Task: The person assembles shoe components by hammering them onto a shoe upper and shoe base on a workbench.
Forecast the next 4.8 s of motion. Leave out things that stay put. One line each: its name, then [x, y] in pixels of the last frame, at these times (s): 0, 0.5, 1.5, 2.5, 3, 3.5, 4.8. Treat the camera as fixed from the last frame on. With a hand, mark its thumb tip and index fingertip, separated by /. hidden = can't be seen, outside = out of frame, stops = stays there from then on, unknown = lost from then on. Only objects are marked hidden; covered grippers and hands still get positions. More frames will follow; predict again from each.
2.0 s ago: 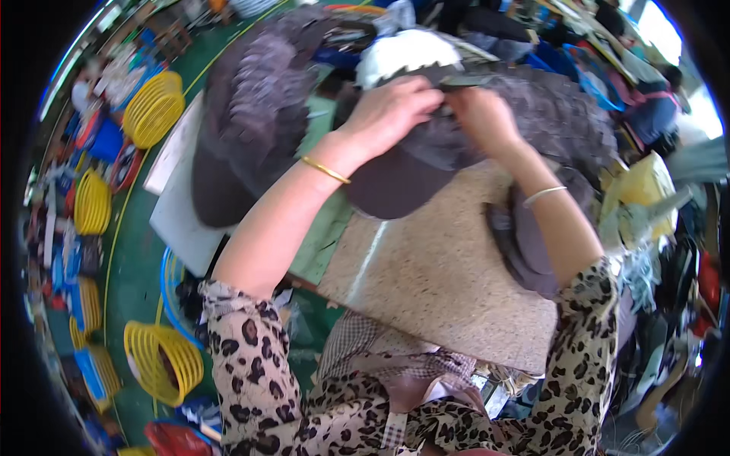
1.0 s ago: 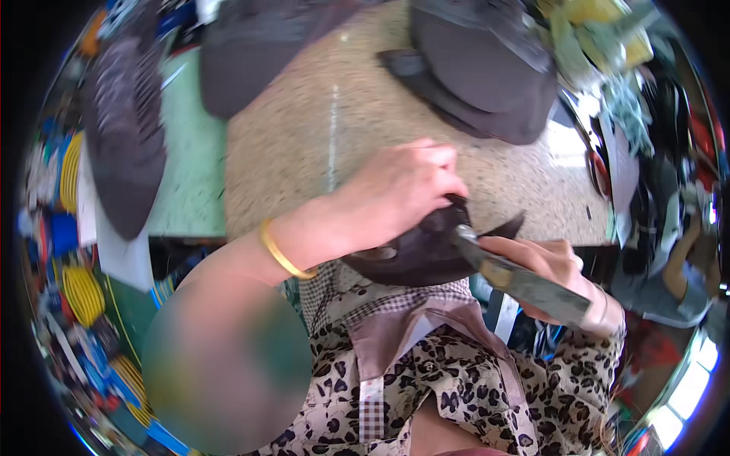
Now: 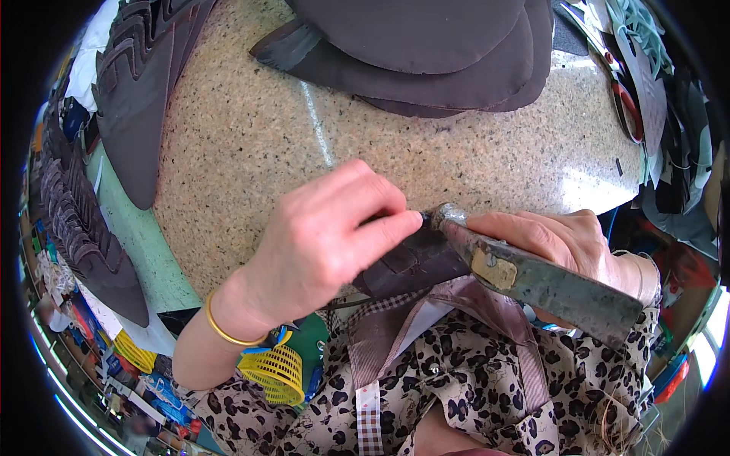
metal hammer: [530, 277] [525, 279] [509, 273] [510, 287] [527, 255] [510, 272] [486, 275]
dark brown shoe upper: [411, 260] [420, 263] [413, 261] [397, 273] [397, 263] [420, 265] [397, 272]
left hand: [384, 243]/[409, 213] [398, 253]/[416, 225] [381, 279]/[391, 238] [365, 274]/[372, 243] [370, 243]/[383, 219] [385, 251]/[383, 238] [376, 264]/[368, 238]
right hand: [497, 275]/[483, 217] [479, 278]/[467, 212] [464, 307]/[444, 218] [458, 282]/[435, 235] [482, 283]/[457, 199] [467, 267]/[436, 205] [451, 283]/[405, 220]

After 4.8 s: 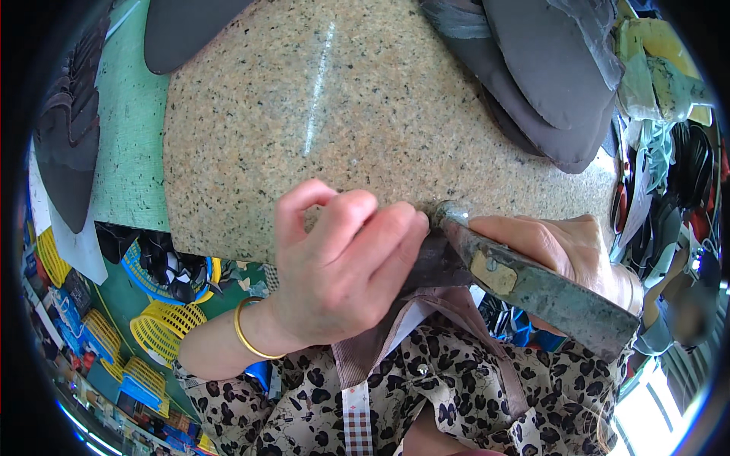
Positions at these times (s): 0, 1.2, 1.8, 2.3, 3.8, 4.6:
metal hammer: [530, 283] [654, 200] hidden hidden [533, 317] [534, 312]
dark brown shoe upper: [436, 262] [517, 247] [574, 5] stops
dark brown shoe upper: [188, 25] [188, 25] outside [220, 36] [404, 256] [415, 265]
left hand: [402, 248]/[417, 221] [473, 251]/[507, 236] outside outside [443, 241]/[478, 227] [435, 245]/[478, 230]
right hand: [489, 284]/[477, 217] [646, 207]/[646, 171] unknown

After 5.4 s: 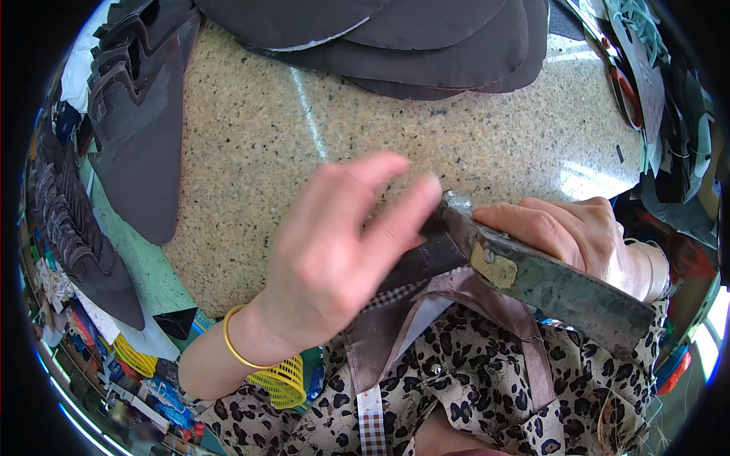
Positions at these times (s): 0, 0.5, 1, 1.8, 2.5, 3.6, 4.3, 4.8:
metal hammer: [538, 279] [538, 274] [535, 270] [526, 272] [543, 251] [488, 269] [486, 266] [478, 291]
dark brown shoe upper: [428, 253] [434, 255] [430, 252] [420, 258] [411, 255] [399, 266] [412, 259] [416, 265]
left hand: [409, 238]/[432, 202] [396, 256]/[413, 223] [390, 258]/[402, 228] [382, 271]/[389, 247] [373, 237]/[377, 219] [368, 266]/[362, 240] [381, 270]/[369, 246] [391, 284]/[378, 255]
right hand: [492, 294]/[488, 209] [488, 297]/[481, 209] [477, 299]/[461, 204] [479, 277]/[452, 206] [489, 234]/[470, 192] [451, 271]/[401, 216] [445, 260]/[395, 213] [445, 272]/[394, 226]

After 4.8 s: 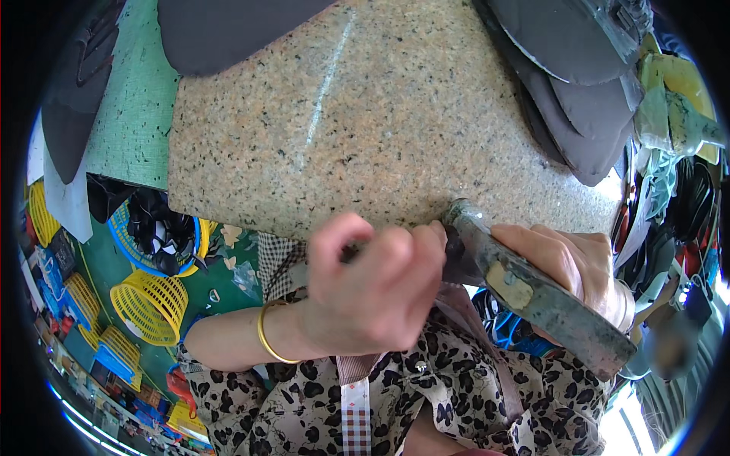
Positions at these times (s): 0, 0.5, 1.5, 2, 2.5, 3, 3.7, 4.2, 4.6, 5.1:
metal hammer: [538, 296] [578, 248] hidden [630, 139] [539, 241] [530, 243] [553, 299] [519, 322] [547, 303] [539, 311]
dark brown shoe upper: [459, 260] [478, 247] [616, 88] stops
dark brown shoe upper: [228, 27] [228, 27] [257, 0] [479, 323] [447, 241] [423, 241] [436, 250] [414, 240] [413, 249] [419, 255]
left hand: [419, 267]/[433, 235] [447, 260]/[465, 243] outside [414, 256]/[544, 262] [456, 244]/[497, 257] [431, 236]/[467, 250] [451, 221]/[477, 213] [464, 213]/[486, 203] [443, 220]/[482, 213] [446, 220]/[481, 206]
right hand: [502, 275]/[501, 220] [577, 275]/[591, 212] unknown

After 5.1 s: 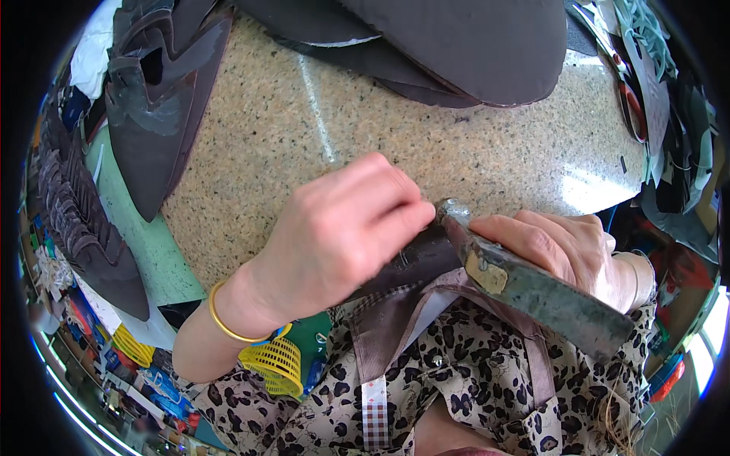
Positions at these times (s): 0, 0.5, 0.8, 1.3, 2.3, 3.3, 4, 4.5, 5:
metal hammer: [527, 285] [532, 267] [532, 260] [527, 252] [521, 257] [499, 276] [518, 246] [503, 270] [503, 257]
dark brown shoe upper: [416, 260] [422, 257] [411, 259] [412, 255] [421, 256] [416, 262] [415, 257] [400, 264] [408, 262]
left hand: [395, 235]/[418, 205] [395, 246]/[410, 218] [385, 242]/[398, 213] [386, 248]/[391, 216] [386, 263]/[384, 237] [386, 271]/[387, 239] [379, 270]/[381, 240] [366, 265]/[369, 246] [378, 252]/[372, 234]
right hand: [493, 271]/[479, 208] [493, 264]/[478, 202] [490, 260]/[469, 195] [487, 257]/[459, 194] [476, 270]/[448, 200] [465, 269]/[421, 213] [471, 242]/[432, 210] [463, 266]/[425, 221] [465, 253]/[433, 220]

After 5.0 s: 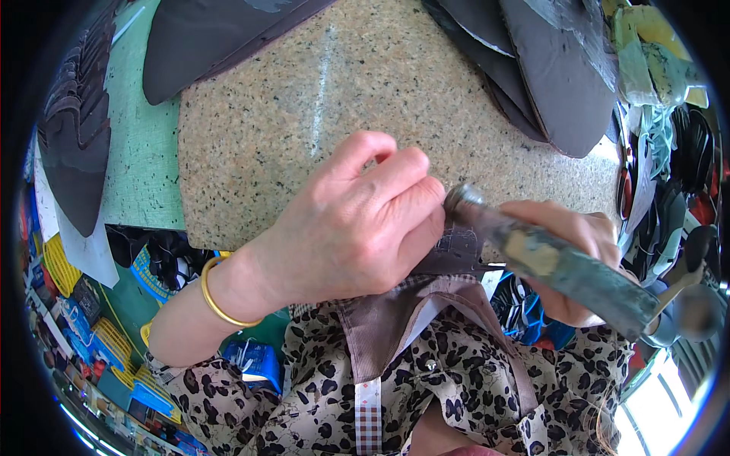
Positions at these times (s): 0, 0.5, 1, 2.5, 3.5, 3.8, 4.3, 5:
metal hammer: [550, 262] [544, 257] [526, 271] [515, 264] [700, 184] [686, 96] outside outside
dark brown shoe upper: [451, 251] [441, 244] [418, 256] [431, 252] [516, 269] hidden hidden hidden
dark brown shoe upper: [208, 34] [208, 34] [208, 34] [208, 34] [208, 34] [208, 34] [208, 34] [212, 150]
left hand: [420, 233]/[425, 213] [406, 234]/[415, 215] [390, 244]/[401, 221] [392, 261]/[391, 240] [487, 255]/[490, 245] unknown
right hand: [510, 254]/[505, 215] [497, 251]/[493, 207] [484, 260]/[474, 213] [471, 259]/[454, 216] [691, 211]/[676, 173] [668, 89]/[663, 57] outside outside

